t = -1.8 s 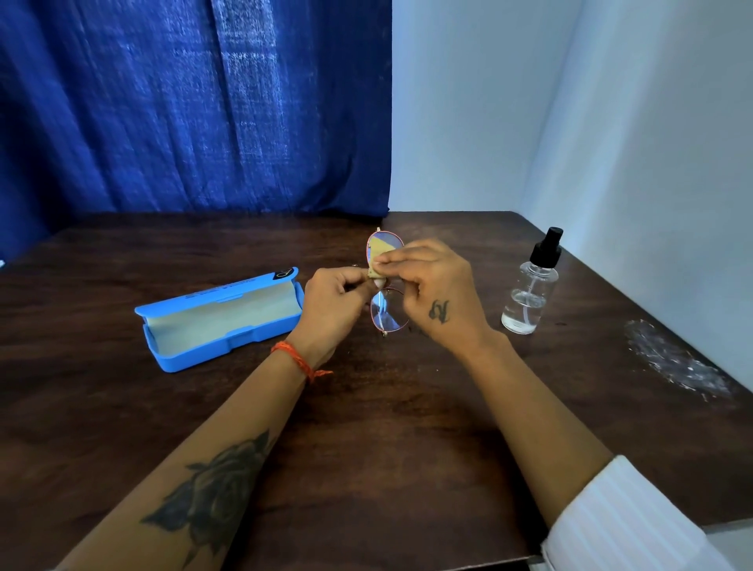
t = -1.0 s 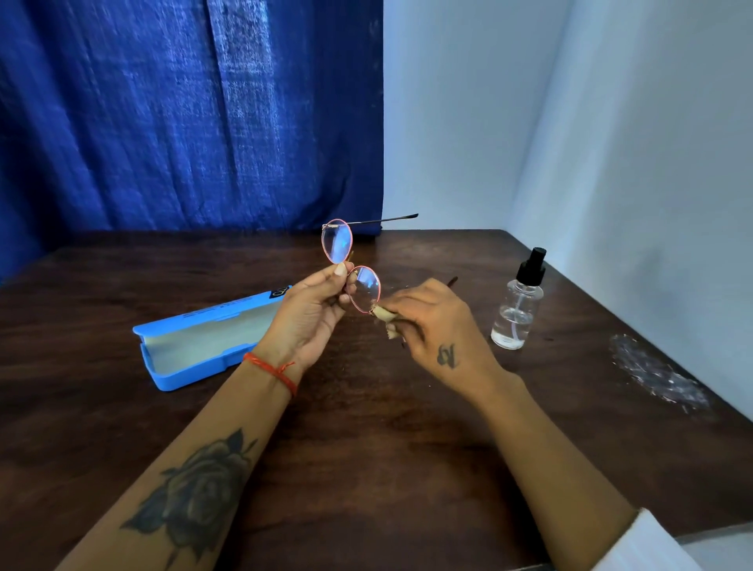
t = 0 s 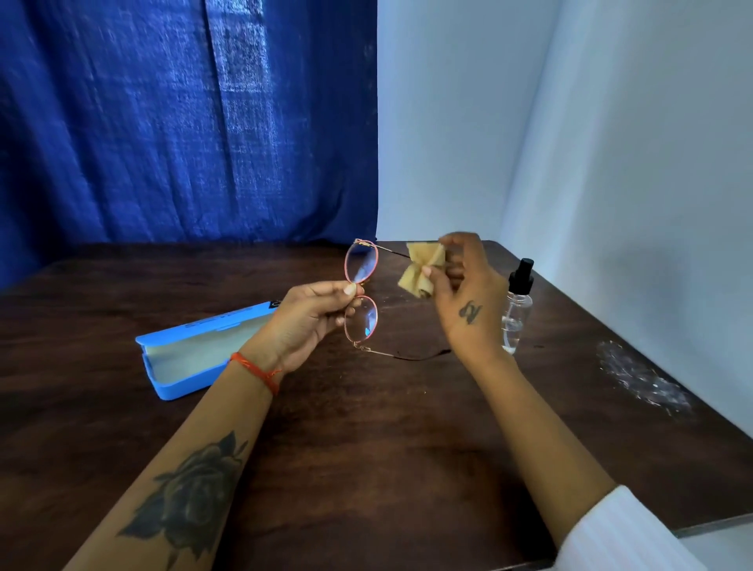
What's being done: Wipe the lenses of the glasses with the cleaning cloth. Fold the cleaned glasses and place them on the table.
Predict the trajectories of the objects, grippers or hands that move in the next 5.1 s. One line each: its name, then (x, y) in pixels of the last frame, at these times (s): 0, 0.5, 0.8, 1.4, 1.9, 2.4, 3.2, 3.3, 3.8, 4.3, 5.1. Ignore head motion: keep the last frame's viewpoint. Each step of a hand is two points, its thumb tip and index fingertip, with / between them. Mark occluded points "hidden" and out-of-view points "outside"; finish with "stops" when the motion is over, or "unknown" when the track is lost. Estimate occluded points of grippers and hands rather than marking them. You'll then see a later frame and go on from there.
thin metal-framed glasses: (362, 292) (372, 302) (363, 299) (347, 282) (357, 285) (356, 277) (378, 308) (379, 308) (391, 328) stops
yellow cleaning cloth: (421, 267) (394, 268) (414, 277) (435, 263) (385, 408) stops
left hand: (352, 290)/(364, 291) (365, 303)/(375, 304) (355, 299)/(370, 302) (339, 281)/(351, 282) (350, 284)/(361, 283) (348, 281)/(360, 277) (330, 270)/(347, 269) (332, 272)/(346, 266) (357, 312)/(368, 302) (361, 326)/(364, 319) (350, 352)/(354, 351)
right hand: (431, 265)/(441, 240) (404, 267)/(397, 256) (428, 282)/(421, 270) (442, 269)/(445, 256) (393, 418)/(377, 401) (391, 309)/(392, 318) (425, 291)/(436, 274) (423, 292)/(428, 273) (417, 316)/(412, 306) (437, 292)/(418, 303) (432, 349)/(427, 348)

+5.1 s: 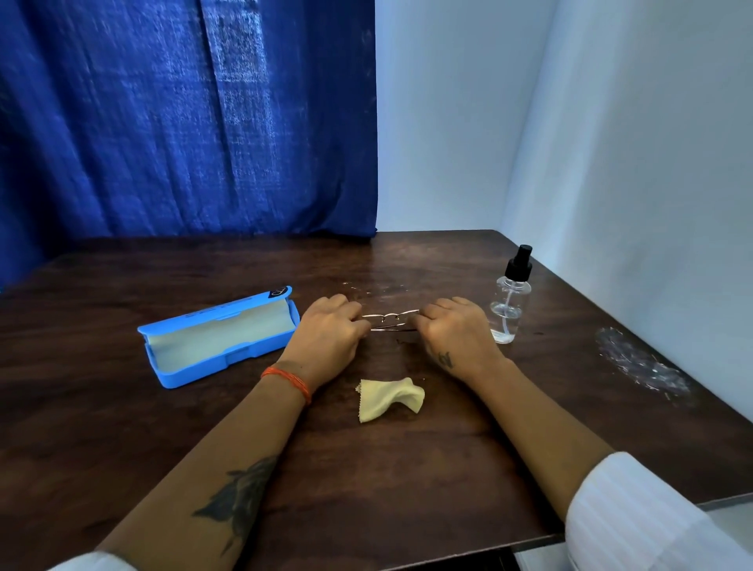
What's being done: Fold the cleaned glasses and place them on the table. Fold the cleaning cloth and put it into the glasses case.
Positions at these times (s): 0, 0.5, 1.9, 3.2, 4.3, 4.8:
yellow cleaning cloth: (388, 397) (388, 397) (367, 380) (360, 405) (345, 407) (353, 397)
left hand: (349, 341)/(353, 340) (367, 337)/(365, 333) (358, 344)/(370, 352) (319, 378)/(329, 359) (309, 395)/(303, 365) (296, 420)/(298, 404)
right hand: (431, 337)/(426, 336) (415, 327)/(409, 329) (361, 363)/(365, 364) (384, 375)/(398, 371) (379, 391)/(394, 370) (410, 402)/(418, 391)

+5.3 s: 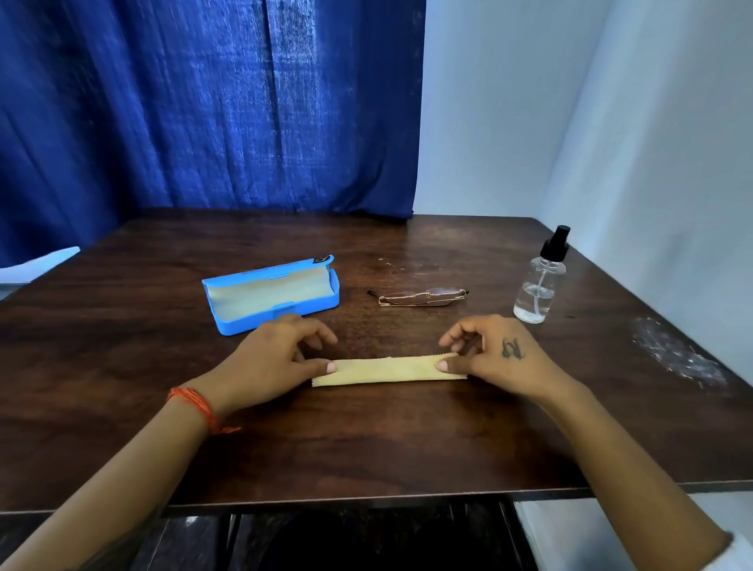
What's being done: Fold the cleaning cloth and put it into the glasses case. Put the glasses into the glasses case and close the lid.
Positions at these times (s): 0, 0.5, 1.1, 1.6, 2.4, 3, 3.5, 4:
yellow cleaning cloth: (388, 370) (380, 346) (283, 290) (273, 292) (267, 294) (284, 298) stops
left hand: (338, 363)/(339, 343) (330, 348)/(323, 340) (228, 296)/(214, 285) (226, 295)/(216, 288) (242, 307)/(239, 310) (275, 278)/(254, 239) (255, 282)/(246, 259) (253, 279)/(246, 265)
right hand: (435, 365)/(438, 348) (434, 346)/(439, 340) (345, 282)/(344, 270) (321, 286)/(326, 279) (276, 322)/(275, 286) (305, 319)/(302, 303) (427, 304)/(422, 296) (423, 311)/(427, 306)

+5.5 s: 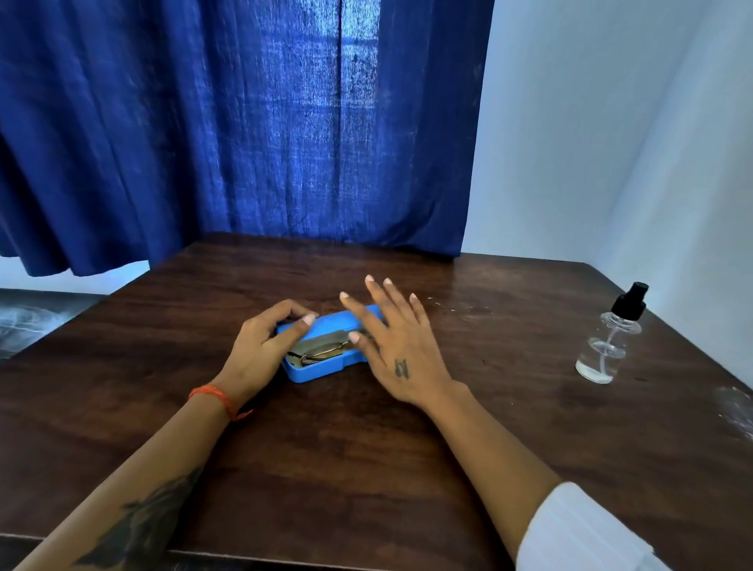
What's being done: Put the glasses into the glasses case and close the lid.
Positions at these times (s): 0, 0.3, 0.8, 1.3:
blue glasses case: (333, 343) (341, 342) (343, 343) (370, 342)
left hand: (314, 317)/(320, 323) (329, 353)/(341, 320) (331, 357)/(341, 322) (355, 352)/(325, 294)
right hand: (353, 330)/(345, 292) (349, 358)/(341, 313) (344, 362)/(343, 316) (396, 339)/(429, 305)

